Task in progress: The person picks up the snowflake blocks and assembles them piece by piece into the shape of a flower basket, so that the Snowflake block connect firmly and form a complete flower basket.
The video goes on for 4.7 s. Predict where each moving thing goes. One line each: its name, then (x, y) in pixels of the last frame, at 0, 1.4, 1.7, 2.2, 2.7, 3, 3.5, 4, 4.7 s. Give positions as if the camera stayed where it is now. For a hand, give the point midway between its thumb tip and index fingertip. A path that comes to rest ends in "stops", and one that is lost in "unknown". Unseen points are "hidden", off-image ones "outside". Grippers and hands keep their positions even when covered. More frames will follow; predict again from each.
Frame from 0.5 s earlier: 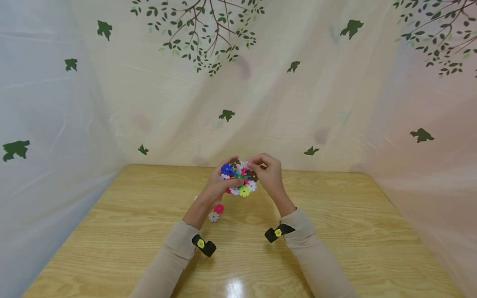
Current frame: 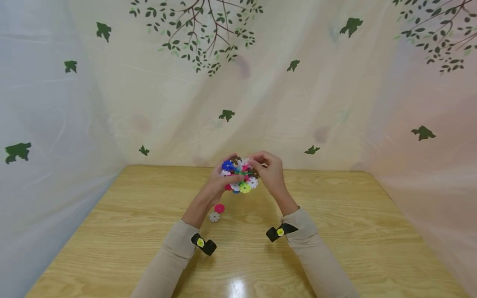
multicolored snowflake block basket: (240, 175) (237, 170) (234, 168) (232, 169) (233, 170) (234, 169) (238, 173) stops
white snowflake block: (247, 162) (251, 163) (248, 162) (245, 163) (246, 164) (247, 165) (251, 168) (254, 174) (254, 173)
blue snowflake block: (265, 171) (265, 171) (265, 171) (265, 171) (265, 172) (266, 176) (265, 177) (256, 161) (250, 163)
left hand: (240, 165) (232, 163) (229, 161) (227, 160) (226, 161) (229, 161) (232, 163) (235, 166) (237, 166)
right hand: (249, 159) (251, 162) (258, 155) (267, 170) (266, 173) (267, 176) (266, 176) (258, 158) (251, 161)

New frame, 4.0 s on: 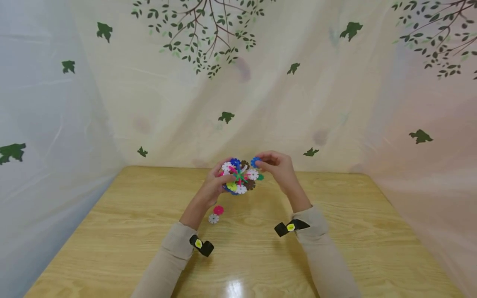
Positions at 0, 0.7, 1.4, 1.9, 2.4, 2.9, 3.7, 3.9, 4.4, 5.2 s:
white snowflake block: (253, 175) (253, 175) (252, 171) (250, 176) (248, 176) (245, 177) (245, 179) (247, 180) (249, 185) (251, 186)
blue snowflake block: (255, 162) (249, 164) (251, 160) (250, 164) (248, 166) (246, 167) (246, 167) (248, 168) (252, 174) (253, 176)
green snowflake block: (260, 176) (260, 176) (260, 176) (260, 176) (260, 176) (260, 176) (261, 181) (262, 185) (259, 168) (248, 166)
right hand: (257, 160) (250, 162) (252, 159) (251, 163) (259, 157) (261, 174) (261, 183) (262, 185) (260, 167) (250, 163)

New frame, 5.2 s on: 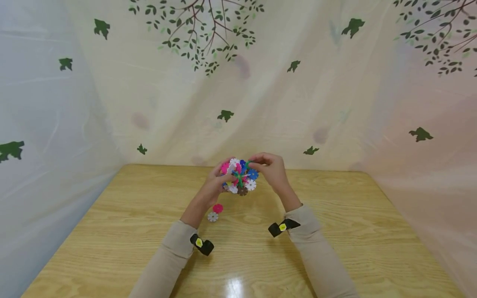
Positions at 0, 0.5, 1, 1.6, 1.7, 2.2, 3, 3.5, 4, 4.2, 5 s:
multicolored snowflake block basket: (239, 177) (238, 177) (238, 174) (234, 171) (233, 171) (228, 169) (228, 171) (231, 173) (234, 176) stops
white snowflake block: (250, 185) (250, 185) (249, 183) (242, 183) (241, 182) (236, 180) (236, 183) (237, 185) (240, 189) stops
blue snowflake block: (253, 175) (252, 175) (251, 174) (248, 177) (247, 176) (242, 171) (242, 174) (244, 176) (246, 181) stops
blue snowflake block: (250, 180) (250, 180) (250, 180) (250, 180) (250, 180) (250, 180) (249, 179) (254, 185) (257, 171) (256, 164) (246, 165)
left hand: (235, 167) (235, 167) (234, 162) (230, 163) (230, 163) (224, 162) (225, 163) (227, 165) (232, 168) (233, 170) (235, 170)
right hand: (249, 161) (248, 163) (249, 160) (246, 160) (248, 158) (254, 169) (251, 180) (256, 184) (258, 169) (257, 162) (246, 163)

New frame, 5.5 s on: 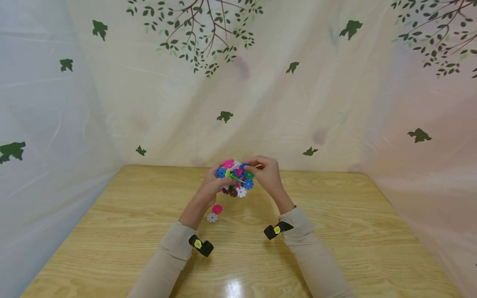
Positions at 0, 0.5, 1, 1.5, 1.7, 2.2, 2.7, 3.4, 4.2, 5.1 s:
multicolored snowflake block basket: (236, 179) (238, 180) (237, 181) (236, 182) (236, 182) (235, 182) (233, 174) (248, 167) (279, 182) (281, 187)
white snowflake block: (241, 192) (244, 194) (242, 194) (241, 195) (241, 196) (240, 196) (240, 186) (255, 175) (285, 191) (288, 196)
blue snowflake block: (248, 184) (250, 185) (249, 187) (248, 188) (248, 188) (248, 189) (246, 178) (260, 168) (289, 184) (292, 188)
green snowflake block: (249, 175) (250, 177) (249, 177) (249, 179) (248, 179) (247, 180) (245, 167) (258, 159) (286, 174) (290, 179)
blue snowflake block: (244, 166) (244, 167) (243, 168) (242, 170) (243, 171) (244, 170) (239, 160) (250, 152) (278, 169) (283, 175)
left hand: (235, 171) (237, 172) (235, 172) (236, 174) (236, 174) (235, 173) (229, 165) (235, 158) (267, 173) (275, 182)
right hand: (244, 165) (244, 166) (244, 166) (244, 169) (244, 169) (243, 169) (246, 160) (263, 161) (290, 174) (294, 179)

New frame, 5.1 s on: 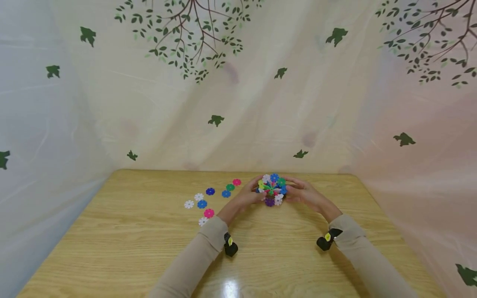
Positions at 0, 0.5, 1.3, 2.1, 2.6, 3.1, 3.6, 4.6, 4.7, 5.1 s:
white snowflake block: (203, 221) (203, 221) (203, 221) (203, 222) (204, 219) (211, 197) (221, 180) (227, 177) (225, 174) (216, 171)
pink snowflake block: (209, 213) (209, 213) (209, 213) (209, 213) (213, 211) (222, 192) (229, 176) (232, 173) (231, 172) (221, 170)
left hand: (266, 185) (265, 185) (230, 182) (204, 221) (204, 220) (212, 195) (222, 178) (228, 175) (226, 173) (219, 169)
right hand: (285, 182) (286, 183) (267, 171) (212, 211) (215, 212) (224, 190) (230, 174) (234, 170) (232, 169) (229, 187)

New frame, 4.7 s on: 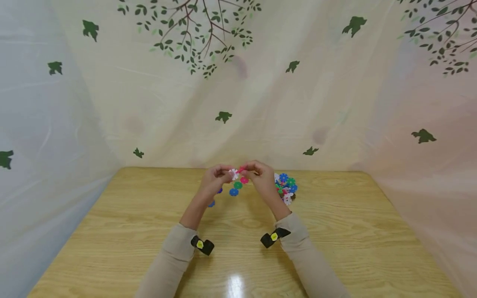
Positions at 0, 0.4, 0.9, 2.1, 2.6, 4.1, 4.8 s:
white snowflake block: (234, 174) (225, 171) (223, 172) (227, 173) (227, 173) (228, 186) (213, 180)
pink snowflake block: (240, 171) (230, 169) (230, 171) (234, 171) (234, 171) (232, 183) (218, 175)
blue snowflake block: (234, 192) (234, 192) (234, 195) (244, 171) (243, 167) (236, 175) (222, 168)
left hand: (234, 172) (227, 168) (225, 171) (229, 171) (229, 171) (235, 174) (224, 167)
right hand: (241, 169) (237, 186) (234, 196) (246, 167) (245, 164) (237, 171) (236, 187)

